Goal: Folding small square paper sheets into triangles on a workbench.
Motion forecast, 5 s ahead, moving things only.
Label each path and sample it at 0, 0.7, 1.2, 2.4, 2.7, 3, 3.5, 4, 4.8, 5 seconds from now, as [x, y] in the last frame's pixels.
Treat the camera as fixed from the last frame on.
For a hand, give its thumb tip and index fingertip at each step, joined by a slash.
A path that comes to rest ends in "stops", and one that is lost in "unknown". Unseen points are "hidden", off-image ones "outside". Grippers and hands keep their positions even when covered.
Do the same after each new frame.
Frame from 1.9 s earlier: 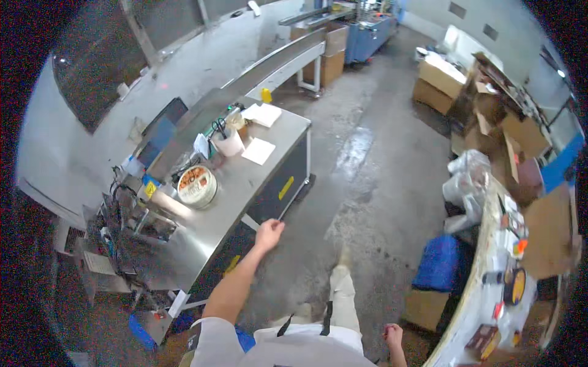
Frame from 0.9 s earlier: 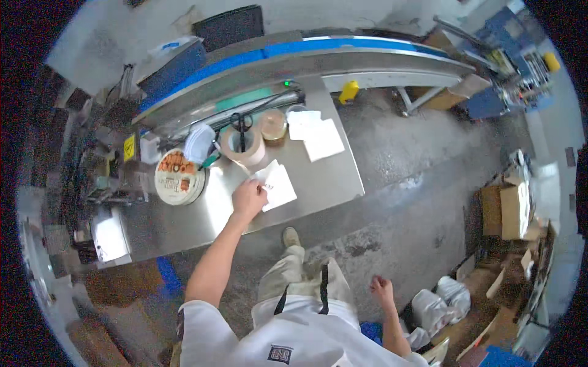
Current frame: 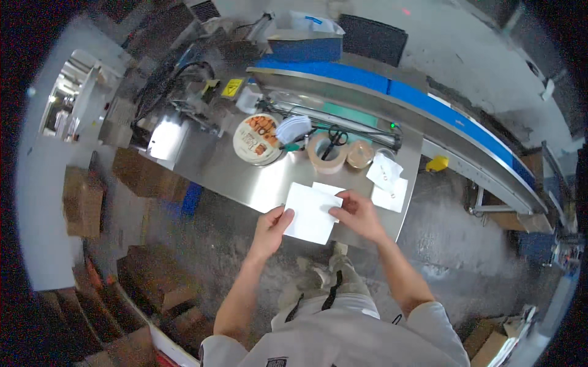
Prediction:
white paper napkin with printed logo: [311, 214] [182, 325] [168, 317] [172, 348] [179, 352] [184, 350] [173, 356] [198, 338] [200, 336] [196, 348]
left hand: [293, 213]/[298, 210] [213, 290]/[221, 291] [210, 284]/[201, 259] [199, 288]/[202, 268] [228, 289]/[241, 276] [229, 289]/[241, 277] [219, 288]/[209, 285] [230, 287]/[217, 263] [225, 284]/[232, 275] [220, 292]/[229, 290]
right hand: [334, 212]/[337, 199] [267, 273]/[254, 274] [247, 259]/[230, 249] [268, 273]/[249, 279] [266, 286]/[250, 291] [272, 282]/[259, 286] [244, 294]/[231, 284] [252, 277]/[255, 265] [261, 273]/[253, 271] [263, 284]/[256, 290]

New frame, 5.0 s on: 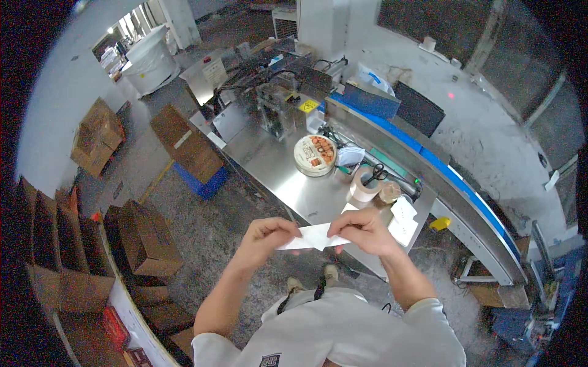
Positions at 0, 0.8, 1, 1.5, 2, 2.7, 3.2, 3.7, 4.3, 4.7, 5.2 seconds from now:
white paper napkin with printed logo: [314, 238] [328, 249] [321, 213] [322, 218] [322, 223] [335, 235] [329, 226] [314, 197] stops
white paper napkin with printed logo: [403, 210] [403, 210] [403, 210] [403, 210] [403, 210] [403, 210] [403, 210] [403, 210] [403, 209] [390, 215] [376, 205]
left hand: [291, 234]/[300, 234] [318, 248]/[318, 246] [305, 223]/[305, 221] [306, 225]/[309, 225] [318, 213]/[324, 218] [336, 229]/[332, 232] [320, 224]/[320, 223] [314, 208]/[311, 201] [328, 237]/[325, 230] [381, 218]/[379, 193] [366, 199]/[365, 201]
right hand: [340, 231]/[332, 234] [337, 239]/[334, 235] [347, 217]/[345, 212] [328, 222]/[330, 223] [341, 229]/[339, 217] [347, 227]/[345, 223] [345, 226]/[345, 228] [357, 240]/[357, 235] [397, 221]/[404, 213] [395, 225]/[391, 223] [381, 216]/[376, 215]

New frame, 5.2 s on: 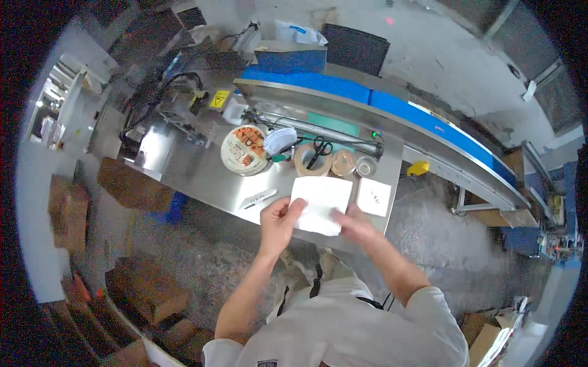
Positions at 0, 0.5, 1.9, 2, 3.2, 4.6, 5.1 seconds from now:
white paper napkin with printed logo: [320, 204] [305, 241] [302, 270] [298, 271] [281, 196] [295, 248] [308, 253]
left hand: [303, 203]/[305, 203] [299, 238]/[297, 226] [262, 267]/[270, 261] [260, 263]/[267, 255] [282, 213]/[288, 207] [291, 247]/[295, 243] [291, 257]/[292, 251]
right hand: [333, 210]/[330, 204] [319, 239]/[320, 230] [336, 257]/[324, 265] [336, 256]/[323, 264] [296, 204]/[294, 194] [322, 232]/[310, 235] [324, 237]/[325, 230]

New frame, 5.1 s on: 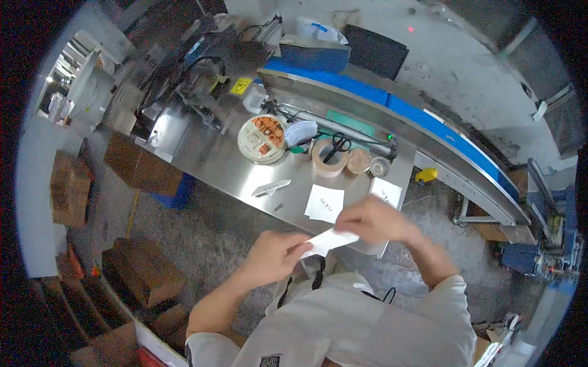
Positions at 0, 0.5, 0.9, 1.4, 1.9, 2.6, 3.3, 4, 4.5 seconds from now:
white paper napkin with printed logo: [329, 241] [309, 248] [289, 222] [278, 213] [266, 220] [253, 180] [256, 172] [259, 168] [269, 163]
left hand: [310, 244]/[311, 239] [296, 250]/[299, 247] [294, 226]/[308, 226] [289, 216]/[290, 209] [294, 227]/[294, 220] [265, 195]/[262, 195] [282, 202]/[275, 185] [281, 210]/[267, 189] [282, 198]/[270, 183]
right hand: [345, 227]/[346, 221] [337, 245]/[331, 242] [340, 226]/[333, 213] [336, 192]/[328, 185] [303, 235]/[300, 228] [284, 186]/[289, 185] [288, 187]/[289, 178] [280, 207]/[286, 183] [336, 201]/[340, 188]

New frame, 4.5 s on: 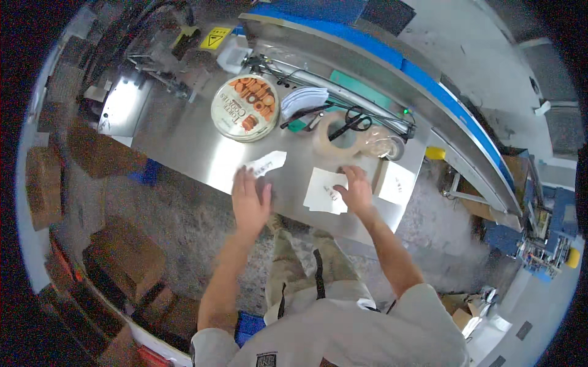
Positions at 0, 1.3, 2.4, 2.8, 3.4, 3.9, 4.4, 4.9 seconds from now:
white paper napkin with printed logo: [328, 191] [322, 218] [362, 291] [360, 302] [340, 239] [358, 258] [358, 301] [373, 292]
left hand: [274, 188]/[257, 170] [304, 218]/[278, 195] [288, 261]/[301, 261] [341, 270]/[340, 256] [327, 234]/[314, 203] [328, 248]/[332, 231] [320, 263]/[324, 244] [343, 280]/[336, 273]
right hand: [339, 186]/[345, 170] [343, 204]/[343, 173] [398, 245]/[389, 256] [389, 260]/[377, 271] [350, 224]/[341, 203] [365, 244]/[358, 230] [381, 261]/[371, 268] [373, 277]/[364, 263]

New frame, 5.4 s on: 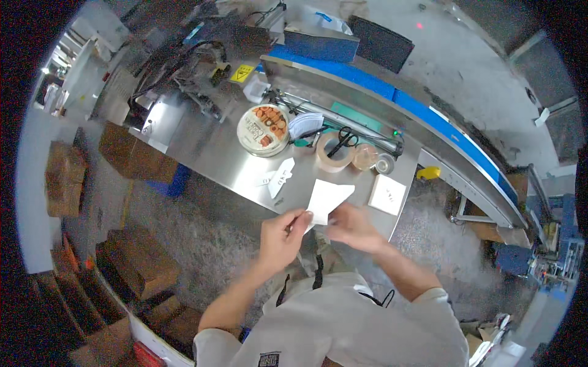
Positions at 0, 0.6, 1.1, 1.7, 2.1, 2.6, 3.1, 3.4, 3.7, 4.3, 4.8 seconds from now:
white paper napkin with printed logo: [329, 198] [325, 216] [299, 205] [302, 208] [292, 188] [281, 190] [279, 183] [280, 181] [279, 177] [274, 178] [282, 176]
left hand: [310, 220]/[311, 217] [291, 203]/[301, 208] [297, 207]/[304, 211] [289, 198]/[286, 198] [282, 187]/[277, 184] [265, 186]/[268, 185] [265, 177]/[268, 175] [268, 175]/[268, 172] [271, 177]/[268, 172] [269, 177]/[268, 175] [277, 180]/[272, 173]
right hand: [326, 221]/[323, 213] [332, 216]/[327, 203] [316, 214]/[315, 207] [306, 196]/[308, 193] [300, 177]/[302, 175] [291, 181]/[294, 180] [289, 176]/[293, 175] [291, 175]/[294, 176] [287, 173]/[291, 173] [278, 194]/[282, 171] [289, 187]/[293, 167]

